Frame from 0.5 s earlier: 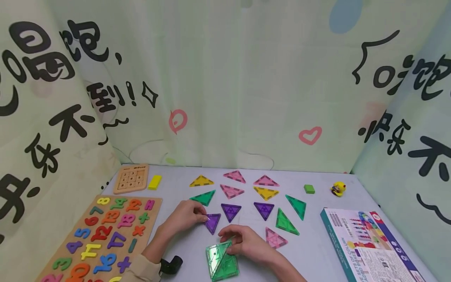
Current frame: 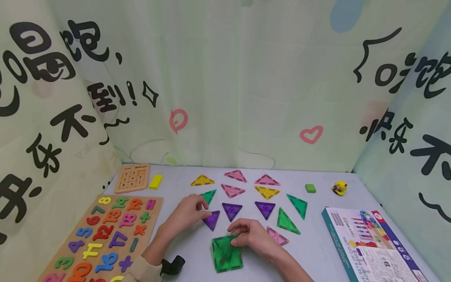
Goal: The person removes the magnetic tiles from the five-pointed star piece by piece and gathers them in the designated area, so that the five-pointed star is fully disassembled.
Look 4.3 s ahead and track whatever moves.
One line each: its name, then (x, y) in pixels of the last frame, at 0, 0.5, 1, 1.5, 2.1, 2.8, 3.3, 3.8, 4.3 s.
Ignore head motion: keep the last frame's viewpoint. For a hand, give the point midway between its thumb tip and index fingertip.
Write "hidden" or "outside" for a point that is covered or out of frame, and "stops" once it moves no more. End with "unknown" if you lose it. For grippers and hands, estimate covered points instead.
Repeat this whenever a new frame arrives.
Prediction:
green triangular magnetic tile: (218, 250) (220, 249) (214, 248) (173, 219) (172, 219) (172, 219) (172, 219) hidden hidden
green triangular magnetic tile: (232, 262) (235, 260) (228, 258) (229, 263) (228, 259) (227, 258) (223, 258) (188, 238) (185, 230)
left hand: (217, 213) (225, 235) (220, 235) (181, 210) (199, 208) (234, 241) (233, 241) (201, 227) (196, 216)

